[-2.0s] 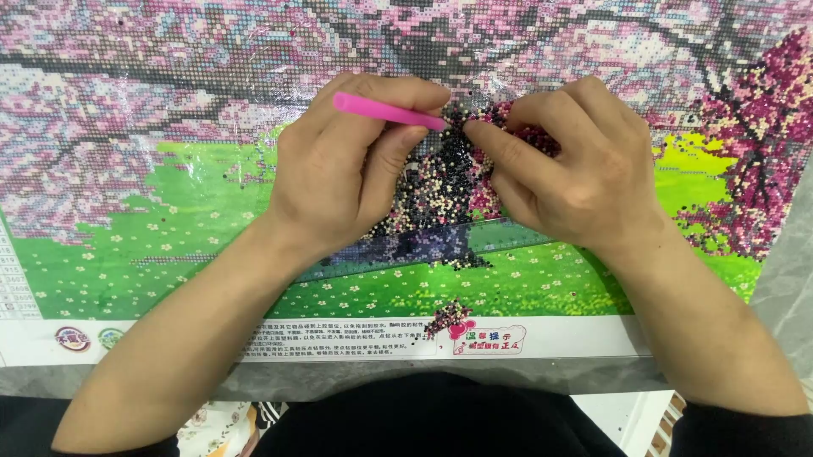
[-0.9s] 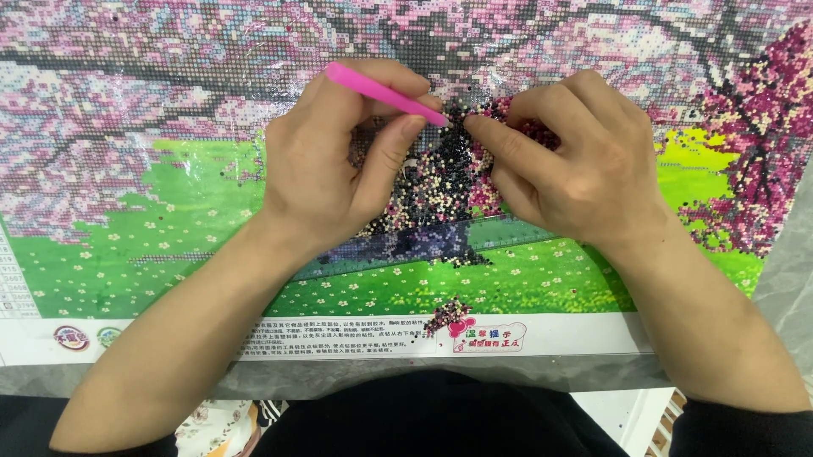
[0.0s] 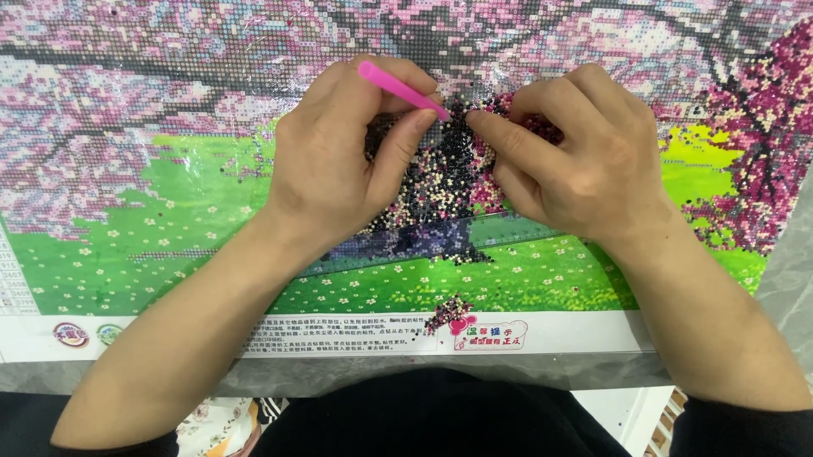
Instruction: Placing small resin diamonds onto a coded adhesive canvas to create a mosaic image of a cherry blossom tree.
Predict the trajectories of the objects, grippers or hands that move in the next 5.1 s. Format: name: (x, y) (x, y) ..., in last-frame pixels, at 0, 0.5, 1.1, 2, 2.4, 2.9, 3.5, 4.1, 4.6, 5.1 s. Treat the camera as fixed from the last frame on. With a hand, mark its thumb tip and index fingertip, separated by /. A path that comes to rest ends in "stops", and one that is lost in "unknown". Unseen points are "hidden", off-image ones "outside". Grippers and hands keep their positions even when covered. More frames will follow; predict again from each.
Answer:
pink diamond painting pen: (404, 91) (399, 88) (400, 93) (407, 104) (412, 112) (397, 103) stops
left hand: (428, 107)/(421, 100) (423, 107)/(419, 96) (429, 108)/(424, 100) (436, 123)/(432, 104) (437, 129)/(437, 113) (427, 121)/(426, 105) stops
right hand: (504, 120)/(475, 115) (503, 118)/(477, 117) (509, 120)/(475, 115) (503, 118)/(476, 117) (504, 118)/(475, 117) (505, 118)/(477, 117) (486, 135)/(458, 137) (488, 135)/(463, 137) (492, 131)/(466, 136) (485, 135)/(463, 141)

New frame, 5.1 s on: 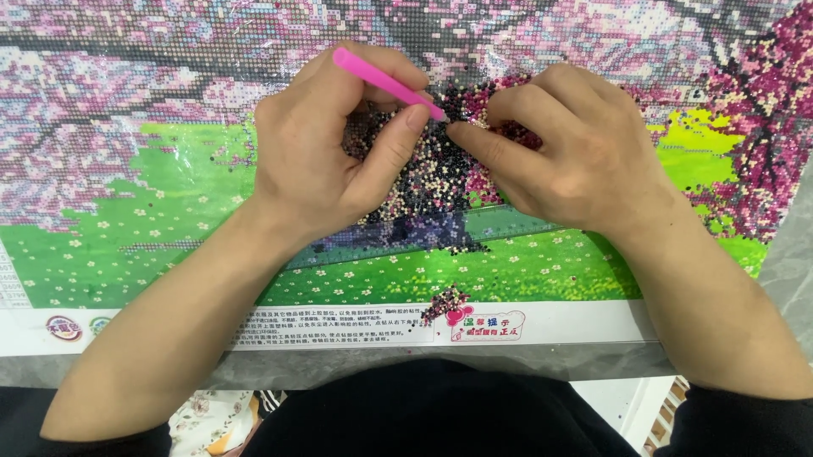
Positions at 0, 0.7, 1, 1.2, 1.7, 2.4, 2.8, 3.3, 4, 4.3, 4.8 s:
pink diamond painting pen: (389, 85) (392, 88) (392, 87) (394, 88) (403, 95) (403, 92) (396, 86) (399, 95) (358, 87) (353, 95) (377, 83)
left hand: (418, 103)/(417, 87) (422, 103)/(421, 87) (422, 106)/(421, 85) (422, 106)/(420, 89) (429, 110)/(428, 94) (430, 112)/(430, 92) (421, 108)/(424, 85) (426, 112)/(428, 96) (399, 111)/(407, 98) (388, 121)/(401, 98) (408, 103)/(415, 83)
right hand: (479, 120)/(456, 126) (493, 126)/(474, 125) (493, 121)/(478, 120) (491, 124)/(465, 123) (498, 122)/(478, 122) (499, 120)/(484, 120) (500, 119)/(485, 122) (496, 117)/(483, 120) (492, 115)/(482, 118) (490, 115)/(480, 118) (501, 117)/(483, 130)

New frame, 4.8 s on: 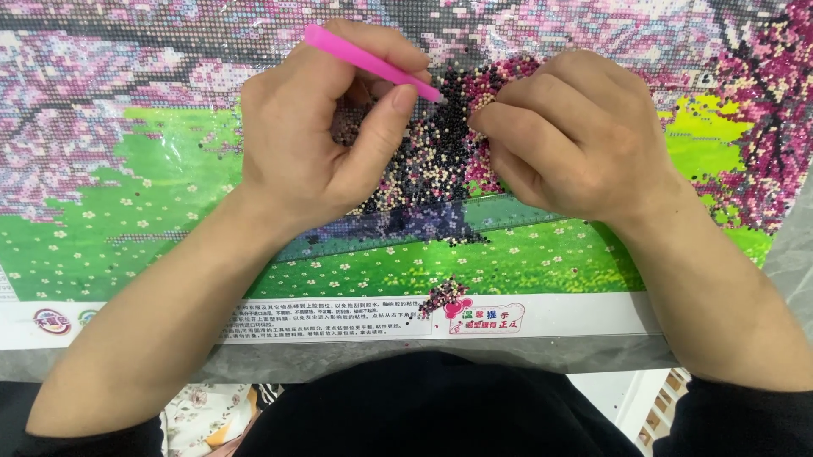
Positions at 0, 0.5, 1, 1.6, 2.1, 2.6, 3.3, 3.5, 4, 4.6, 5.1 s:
pink diamond painting pen: (373, 63) (388, 69) (393, 72) (395, 67) (395, 70) (356, 46) (394, 86) (401, 89) (405, 92) (391, 77) (396, 79)
left hand: (406, 85)/(414, 64) (418, 86)/(421, 73) (420, 87)/(419, 79) (420, 83)/(418, 80) (420, 86)/(418, 78) (399, 63)/(402, 59) (423, 108)/(424, 99) (428, 112)/(429, 99) (429, 114)/(431, 101) (420, 97)/(418, 97) (421, 101)/(423, 97)
right hand: (504, 102)/(485, 116) (510, 93)/(487, 107) (489, 96)/(466, 102) (487, 94)/(449, 104) (491, 89)/(452, 102) (492, 89)/(465, 92) (496, 96)/(466, 95) (498, 94)/(472, 101) stops

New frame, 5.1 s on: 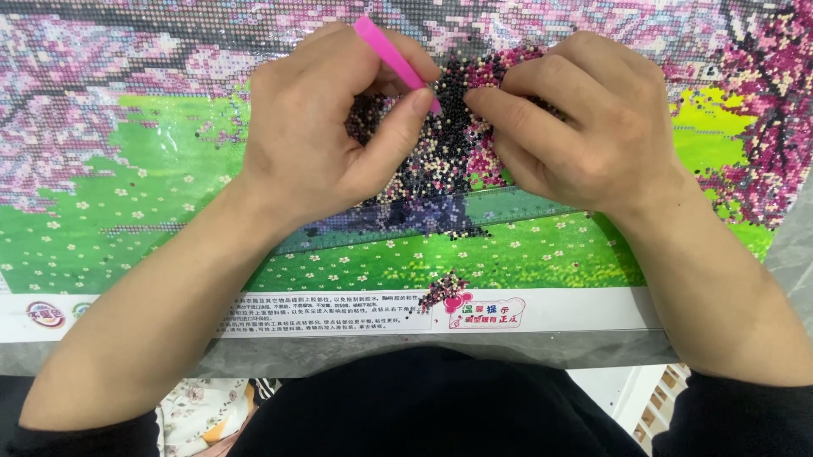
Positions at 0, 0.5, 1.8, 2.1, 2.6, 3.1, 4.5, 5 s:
pink diamond painting pen: (398, 65) (405, 74) (363, 60) (368, 63) (372, 66) (354, 109) hidden hidden
left hand: (423, 88)/(425, 84) (438, 95)/(433, 78) (401, 86)/(417, 64) (401, 83)/(409, 66) (401, 83)/(404, 75) (404, 142)/(412, 144) unknown
right hand: (504, 84)/(476, 94) (498, 87)/(478, 94) (503, 84)/(480, 94) (501, 86)/(478, 96) (504, 85)/(481, 96) (504, 141)/(498, 146) unknown

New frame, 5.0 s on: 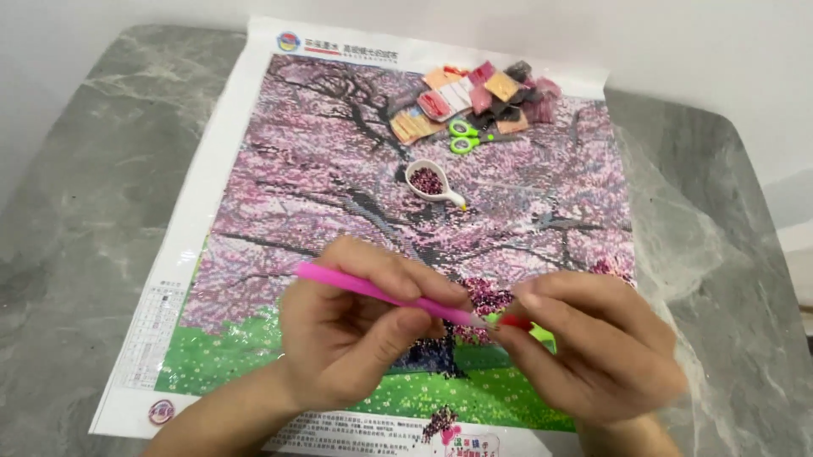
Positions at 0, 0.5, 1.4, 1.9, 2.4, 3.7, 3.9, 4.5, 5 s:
pink diamond painting pen: (394, 294) (406, 270) (426, 281) (434, 284) (436, 295) (456, 310) (456, 310) (456, 311) (460, 315)
small red wax square: (514, 322) (504, 280) hidden hidden (511, 306) (515, 325) (513, 326) (513, 329) (518, 324)
left hand: (419, 317)/(410, 295) (441, 284)/(423, 263) (443, 291)/(426, 276) (449, 293)/(433, 280) (451, 305)/(436, 290) (469, 326)/(468, 304) stops
right hand: (497, 324)/(535, 298) (491, 284)/(519, 238) (497, 302)/(514, 281) (503, 304)/(521, 287) (501, 314)/(521, 300) (514, 311)/(525, 293) (514, 311)/(522, 293) (514, 315)/(524, 297) (518, 309)/(542, 292)

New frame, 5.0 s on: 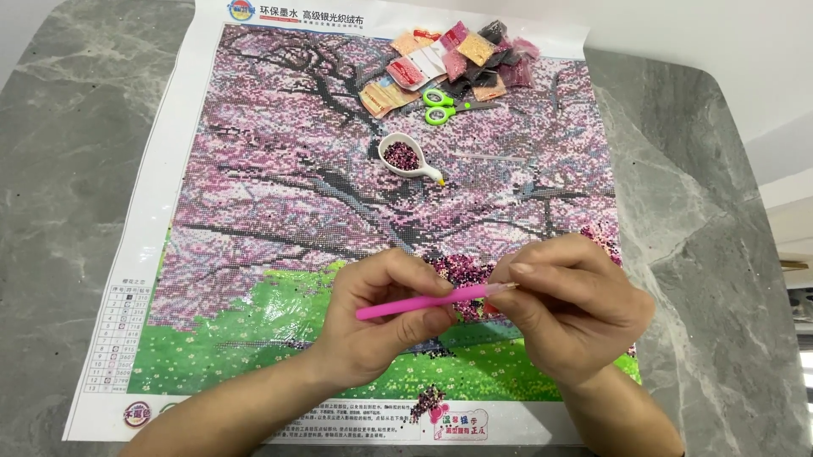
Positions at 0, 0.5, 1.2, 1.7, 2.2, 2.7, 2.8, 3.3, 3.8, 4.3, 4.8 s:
right hand: (492, 291)/(515, 271) (490, 293)/(509, 273) (490, 292)/(503, 273) (487, 291)/(499, 273) (483, 291)/(499, 270) (484, 290)/(499, 269) (484, 292)/(499, 270) (481, 290)/(495, 269) (481, 290)/(495, 266) (482, 288)/(497, 263) (485, 286)/(507, 266)

